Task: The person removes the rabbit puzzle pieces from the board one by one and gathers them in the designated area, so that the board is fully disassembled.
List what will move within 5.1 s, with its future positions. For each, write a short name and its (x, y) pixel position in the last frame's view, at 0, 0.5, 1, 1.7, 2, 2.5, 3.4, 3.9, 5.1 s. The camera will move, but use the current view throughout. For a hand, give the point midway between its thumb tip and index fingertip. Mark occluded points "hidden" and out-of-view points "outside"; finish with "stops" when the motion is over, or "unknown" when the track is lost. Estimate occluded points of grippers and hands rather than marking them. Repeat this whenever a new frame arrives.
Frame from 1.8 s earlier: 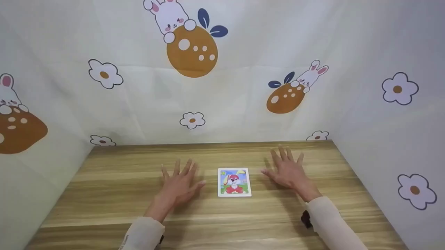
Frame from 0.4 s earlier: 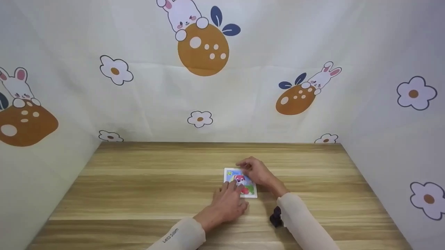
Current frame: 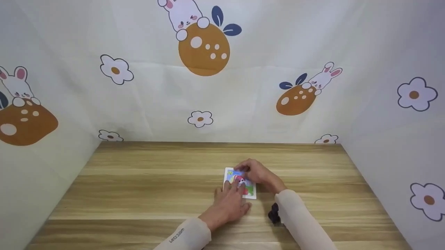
blue and green corner puzzle piece: (231, 173) (231, 173) (231, 173) (231, 173) (231, 173) (230, 173) (232, 170) (245, 165) (263, 175)
right hand: (237, 175) (236, 175) (234, 172) (234, 171) (234, 171) (233, 170) (232, 167) (245, 162) (264, 173)

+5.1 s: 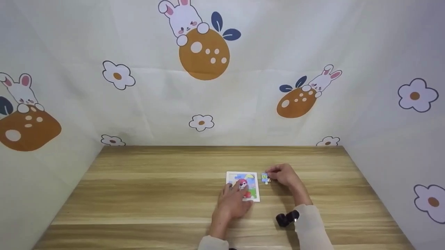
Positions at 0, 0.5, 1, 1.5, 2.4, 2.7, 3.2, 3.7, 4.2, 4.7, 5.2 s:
left hand: (247, 195) (248, 195) (255, 195) (254, 201) stops
right hand: (265, 176) (265, 174) (254, 168) (244, 171) (241, 180) (241, 178) (239, 178) (239, 178) (238, 178) (238, 177) (241, 175)

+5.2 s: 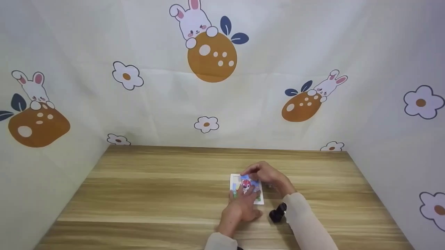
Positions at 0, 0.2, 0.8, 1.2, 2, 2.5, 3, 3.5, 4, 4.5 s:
blue and red edge puzzle piece: (245, 178) (248, 176) (269, 173) (276, 179) (279, 183) (280, 184) (280, 182) (280, 182) hidden hidden
right hand: (244, 177) (247, 174) (267, 170) (275, 175) (280, 183) (278, 187) (278, 185) (278, 183) (263, 176) (254, 181)

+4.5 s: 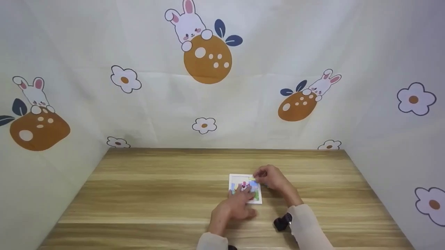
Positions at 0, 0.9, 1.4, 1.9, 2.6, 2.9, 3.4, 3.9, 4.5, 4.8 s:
blue and yellow corner puzzle piece: (254, 182) (253, 183) (252, 182) (254, 181) (271, 171) (283, 169) (292, 176) (294, 180) stops
right hand: (253, 180) (251, 184) (250, 186) (254, 181) (271, 169) (283, 168) (292, 174) (294, 179) (292, 182) (285, 173)

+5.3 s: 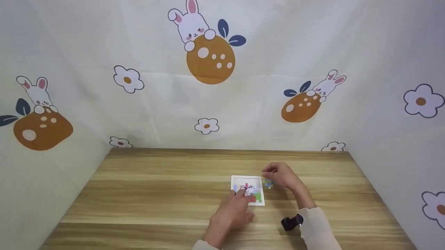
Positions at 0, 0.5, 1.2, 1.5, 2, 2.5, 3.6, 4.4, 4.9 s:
blue puzzle piece with carrot picture: (236, 187) (236, 187) (236, 187) (237, 188) (237, 188) (240, 183) (272, 192) stops
left hand: (251, 209) (251, 213) (252, 214) (252, 213) (252, 214) (252, 214) (252, 214) (257, 213) (258, 217)
right hand: (260, 176) (243, 180) (241, 187) (242, 188) (240, 186) (243, 181) (272, 191) (257, 180) (246, 184)

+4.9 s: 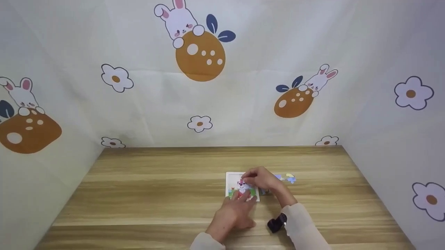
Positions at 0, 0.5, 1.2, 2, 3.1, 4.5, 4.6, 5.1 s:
rabbit face puzzle piece: (243, 185) (243, 185) (243, 185) (243, 185) (253, 178) (278, 190) stops
right hand: (241, 181) (240, 181) (242, 181) (242, 181) (254, 173) (276, 191) (276, 190) (266, 181)

